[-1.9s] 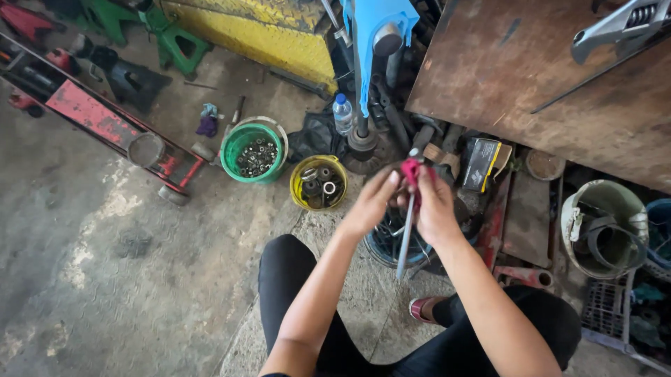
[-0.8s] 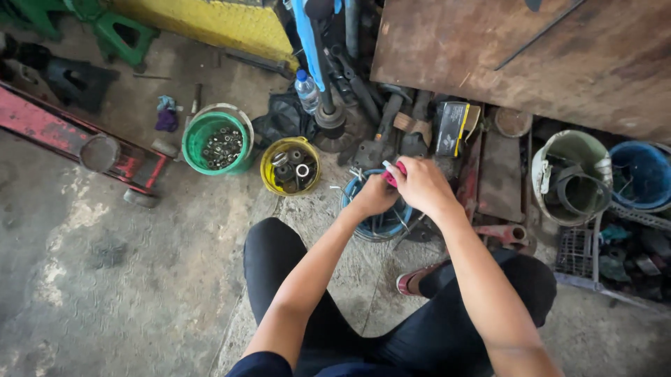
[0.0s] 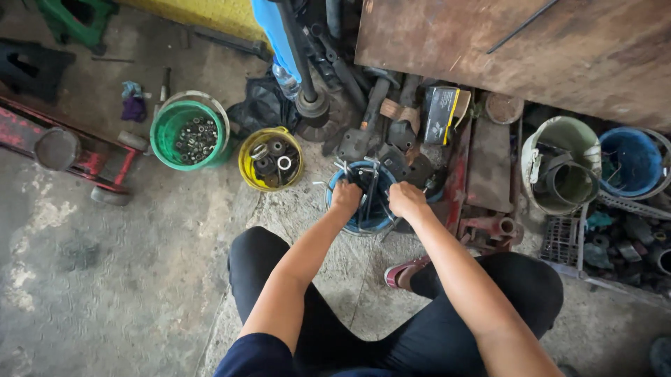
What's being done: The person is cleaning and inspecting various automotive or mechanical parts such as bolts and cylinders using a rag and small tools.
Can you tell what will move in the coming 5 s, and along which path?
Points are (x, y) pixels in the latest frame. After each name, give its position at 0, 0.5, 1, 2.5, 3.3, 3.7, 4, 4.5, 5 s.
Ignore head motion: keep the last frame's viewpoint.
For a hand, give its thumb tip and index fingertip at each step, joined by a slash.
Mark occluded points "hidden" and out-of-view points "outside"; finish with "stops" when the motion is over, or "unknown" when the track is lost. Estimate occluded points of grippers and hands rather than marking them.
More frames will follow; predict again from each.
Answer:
red rag: hidden hidden hidden (359, 163) (358, 179) (368, 160) (368, 153) (355, 165) (351, 129)
slim silver hex key: hidden hidden hidden (329, 163) (344, 141) (391, 182) (340, 111) (335, 133) (372, 155)
left hand: (355, 195)/(354, 196) (349, 209)/(349, 211) (357, 212)/(358, 212) (320, 157)/(323, 138) (329, 117)/(320, 123) (360, 129)/(355, 131) (322, 73)/(316, 84) (315, 108)/(312, 118) (342, 103)/(336, 107)
right hand: (393, 201)/(395, 199) (370, 195)/(376, 194) (365, 200)/(372, 199) (376, 155)/(348, 137) (360, 154)/(351, 179) (366, 134)/(360, 158) (363, 124)/(359, 154) (351, 140)/(349, 166) (352, 109)/(340, 120)

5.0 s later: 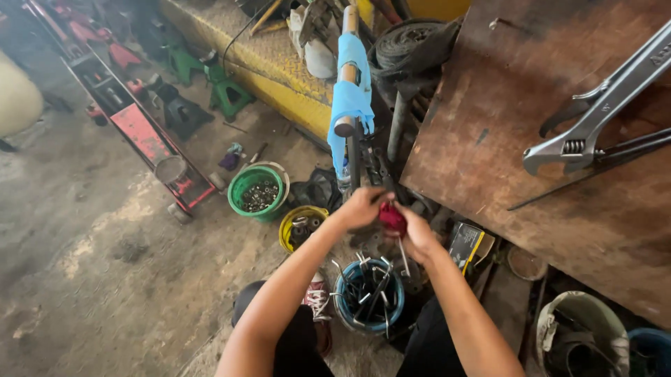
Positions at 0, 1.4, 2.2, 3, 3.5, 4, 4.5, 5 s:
red rag: (392, 218) (380, 243) (364, 241) (386, 251) (399, 286) (387, 291) hidden hidden
slim silver hex key: (401, 243) (369, 211) (359, 205) (386, 231) hidden hidden hidden hidden
left hand: (392, 196)/(387, 198) (358, 180)/(351, 188) (344, 171)/(340, 176) (381, 213)/(374, 218) (362, 236)/(353, 239) (374, 258)/(367, 267) (365, 280)/(363, 275) (371, 300)/(371, 298)
right hand: (398, 204)/(386, 208) (382, 235)/(369, 233) (370, 234)/(371, 235) (389, 245)/(393, 247) (400, 279)/(406, 283) (386, 294)/(384, 294) stops

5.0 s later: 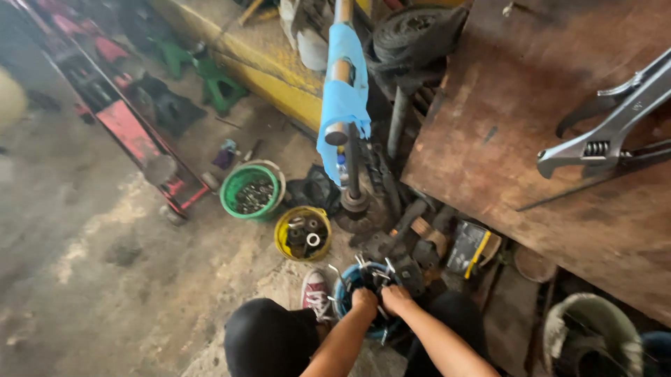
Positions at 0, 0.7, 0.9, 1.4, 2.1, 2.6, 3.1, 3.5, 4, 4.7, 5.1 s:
red rag: hidden hidden hidden (387, 284) (379, 277) (374, 250) (376, 255) (370, 246) (379, 233) (373, 284) (414, 222)
long silver hex key: hidden hidden hidden (381, 268) (373, 247) (373, 256) (380, 263) (366, 227) (381, 256) (364, 239) (400, 245)
left hand: (371, 305)/(371, 302) (378, 302)/(376, 300) (378, 301)/(375, 300) (374, 288)/(369, 278) (367, 218)/(368, 220) (376, 220)/(381, 213) (375, 219)/(386, 215) (359, 194)/(367, 197) (373, 212)/(385, 212) (352, 199)/(364, 202) (397, 233)/(407, 238)
right hand: (386, 296)/(388, 297) (380, 299)/(389, 297) (377, 299)/(380, 297) (391, 270)/(384, 272) (387, 260)/(375, 275) (387, 234)/(367, 237) (384, 241)/(367, 242) (376, 247)/(374, 221) (380, 229)/(369, 227) (375, 281)/(366, 277) (417, 219)/(407, 211)

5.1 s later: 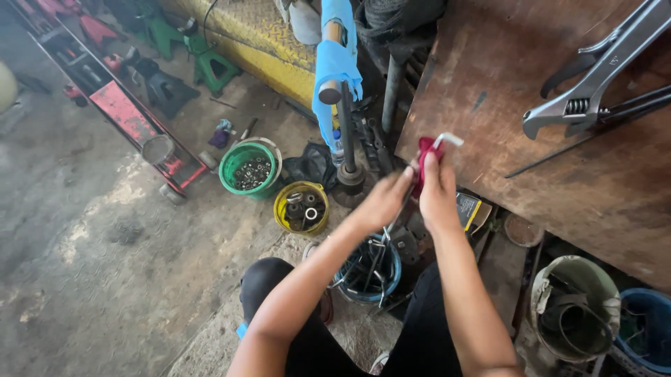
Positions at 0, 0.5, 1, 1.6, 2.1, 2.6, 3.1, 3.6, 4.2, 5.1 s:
red rag: (427, 159) (430, 146) (456, 141) (449, 157) (393, 185) (375, 197) (379, 258) hidden hidden hidden
long silver hex key: (413, 183) (425, 187) (430, 187) (422, 178) (390, 172) (376, 194) (373, 266) hidden hidden hidden
left hand: (410, 172)/(418, 178) (423, 210)/(427, 233) (420, 208)/(416, 219) (403, 194)/(397, 220) (384, 174)/(389, 145) (371, 172)/(370, 165) (343, 151)/(343, 146) (375, 224)/(373, 220) (363, 241)/(364, 238) (373, 256)/(372, 256)
right hand: (430, 155)/(419, 150) (431, 144)/(430, 141) (450, 141)/(447, 135) (466, 144)/(443, 149) (402, 177)/(392, 172) (377, 194)/(372, 194) (378, 255)/(380, 252) (376, 271)/(374, 265) (378, 278)/(379, 280) (374, 281)/(377, 284)

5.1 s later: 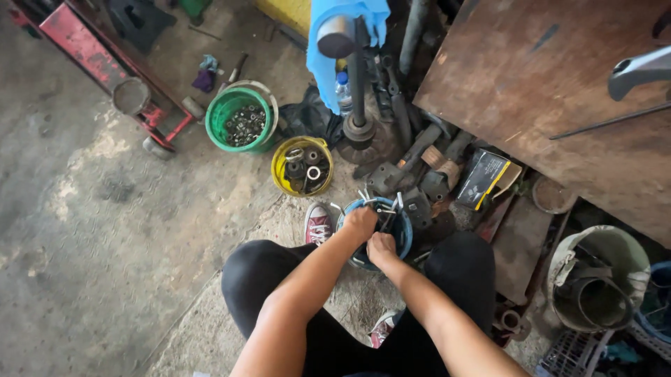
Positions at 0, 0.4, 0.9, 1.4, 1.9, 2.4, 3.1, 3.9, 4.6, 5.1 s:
red rag: hidden hidden hidden hidden hidden (434, 223) (430, 202) (404, 223) (453, 179) (476, 179)
thin silver hex key: hidden hidden hidden hidden hidden hidden (425, 191) (376, 151) (396, 158) (475, 169)
left hand: (370, 221)/(369, 221) (367, 231)/(363, 234) (368, 228)/(365, 230) (368, 219)/(364, 218) (371, 215)/(367, 212) (419, 235)/(421, 220) (429, 194)/(421, 194) (359, 113)/(355, 125) (387, 133)/(380, 149) (442, 182)/(444, 203)
right hand: (370, 244)/(374, 247) (365, 245)/(367, 247) (367, 243)/(367, 245) (368, 240)/(368, 243) (360, 237)/(362, 233) (451, 211)/(434, 207) (443, 184)/(424, 186) (400, 198)/(387, 212) (473, 167)/(451, 149) (508, 157)/(484, 156)

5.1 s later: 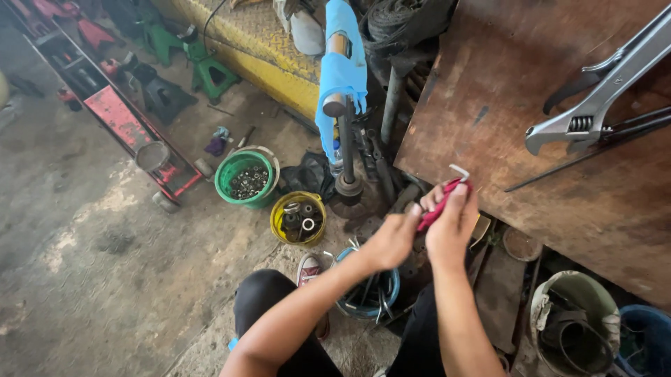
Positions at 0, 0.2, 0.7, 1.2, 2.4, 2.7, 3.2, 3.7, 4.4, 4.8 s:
red rag: (440, 205) (462, 210) (474, 216) (442, 214) (416, 233) (390, 257) (383, 267) (396, 269) (384, 275) (380, 273)
thin silver hex key: (440, 199) (454, 208) (446, 219) hidden (400, 244) hidden hidden hidden hidden hidden
left hand: (417, 211)/(421, 230) (430, 224)/(424, 235) (421, 232)/(400, 241) (436, 233)/(442, 247) (396, 243)/(387, 236) (386, 240)/(380, 230) (375, 283)/(375, 279) (369, 291)/(368, 291) (371, 291)/(369, 283) (372, 290)/(371, 286)
right hand: (461, 187)/(445, 188) (486, 189)/(470, 190) (481, 199)/(475, 197) (441, 205)/(435, 202) (402, 231)/(405, 225) (383, 254)/(384, 250) (380, 269)/(380, 260) (389, 260)/(389, 257) (377, 273)/(378, 267) (381, 275)/(377, 266)

